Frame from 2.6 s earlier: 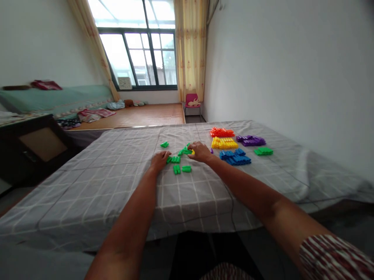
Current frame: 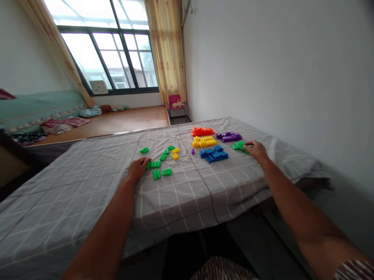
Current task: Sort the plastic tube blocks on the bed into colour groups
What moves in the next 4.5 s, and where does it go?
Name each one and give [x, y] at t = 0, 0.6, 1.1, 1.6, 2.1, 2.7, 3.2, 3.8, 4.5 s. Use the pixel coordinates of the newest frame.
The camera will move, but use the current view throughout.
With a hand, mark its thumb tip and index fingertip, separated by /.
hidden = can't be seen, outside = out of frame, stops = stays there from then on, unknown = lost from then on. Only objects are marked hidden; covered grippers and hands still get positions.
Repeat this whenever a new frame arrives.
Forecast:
green tube block: [171, 148] [171, 148] [171, 149] [181, 150] [236, 152] [247, 149] hidden hidden hidden
right hand: [243, 146]/[244, 145] [211, 147]/[209, 145] [173, 151]/[169, 149] [182, 152]/[180, 148] [234, 152]/[237, 150] [249, 150]/[249, 148] [197, 154]/[193, 152] [171, 158]/[164, 155] [170, 162]/[158, 161]

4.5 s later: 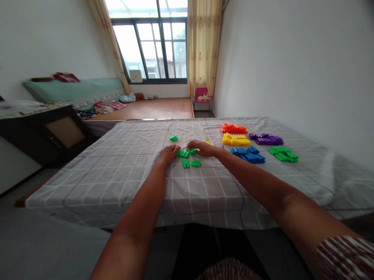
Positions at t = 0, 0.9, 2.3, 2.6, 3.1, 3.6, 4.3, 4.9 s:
green tube block: [185, 154] [185, 154] [185, 154] [185, 154] [183, 154] [194, 149] [270, 150] hidden
right hand: [198, 153]/[188, 150] [199, 156]/[192, 143] [245, 149]/[246, 140] [198, 154]/[189, 152] [186, 157]/[182, 152] [196, 154]/[191, 149] [267, 151]/[267, 146] [258, 143]/[256, 140]

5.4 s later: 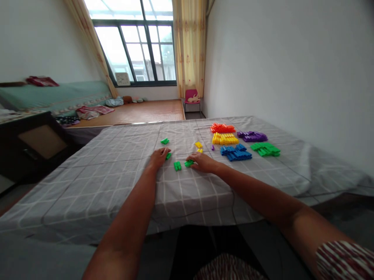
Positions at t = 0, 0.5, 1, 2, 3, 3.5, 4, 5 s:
green tube block: [189, 163] [259, 140] hidden hidden hidden hidden hidden hidden
green tube block: [165, 141] [165, 141] [165, 141] [169, 145] [268, 141] hidden hidden hidden
green tube block: [178, 166] [178, 166] [178, 166] [178, 166] [178, 166] [178, 166] [189, 165] [275, 146]
left hand: [169, 149]/[171, 152] [169, 149]/[170, 151] [169, 149]/[171, 151] [160, 145]/[164, 146] [163, 147]/[164, 147] [160, 145]/[163, 147] [161, 145]/[163, 147] [163, 146]/[163, 147]
right hand: [193, 166]/[188, 163] [254, 142]/[258, 139] [253, 135]/[254, 135] [167, 147]/[167, 144] [268, 133]/[267, 133] [185, 163]/[182, 160] [192, 167]/[191, 165] [275, 147]/[276, 147]

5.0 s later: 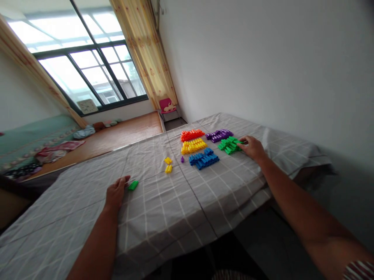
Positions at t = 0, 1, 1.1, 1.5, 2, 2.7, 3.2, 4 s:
green tube block: [133, 185] [134, 187] [139, 189] [220, 148] hidden hidden hidden hidden
small purple tube block: [182, 159] [182, 159] [182, 159] [182, 159] [182, 159] [182, 161] [189, 141] hidden
left hand: [125, 179]/[129, 178] [121, 178]/[128, 178] [121, 178]/[128, 178] [125, 178]/[130, 178] [131, 179]/[134, 179] [183, 163]/[186, 161] [190, 142]/[192, 141] [187, 134]/[188, 134]
right hand: [238, 143]/[240, 142] [133, 193]/[134, 187] [141, 191]/[137, 189] [219, 153]/[213, 145] [217, 151]/[209, 146] [211, 133]/[205, 131] [237, 120]/[234, 114] [209, 137]/[207, 138]

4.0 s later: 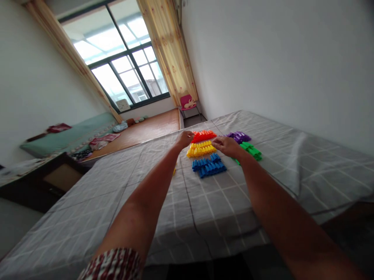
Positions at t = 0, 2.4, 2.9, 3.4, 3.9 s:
right hand: [214, 143]/[213, 144] [217, 144]/[217, 144] [213, 145]/[215, 151] stops

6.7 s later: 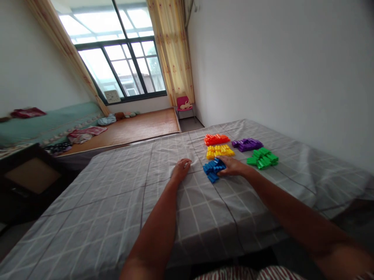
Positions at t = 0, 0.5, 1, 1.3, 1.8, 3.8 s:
pile of blue tube blocks: [214, 169] [190, 165] [181, 166] [174, 173] stops
pile of yellow tube blocks: [220, 152] [215, 152] [198, 156] [179, 158] [179, 157] [174, 157]
pile of green tube blocks: [262, 159] [262, 159] [262, 159] [262, 159] [258, 158] [195, 161]
left hand: [190, 162]/[192, 162] [186, 159]/[189, 158] [209, 184]/[211, 175] [193, 170]/[194, 163] [189, 165]/[191, 161] [189, 161]/[191, 157]
right hand: [219, 174]/[214, 158] [210, 147]/[209, 144] [200, 151]/[199, 151] [204, 143]/[200, 142] [261, 162]/[258, 145] unknown

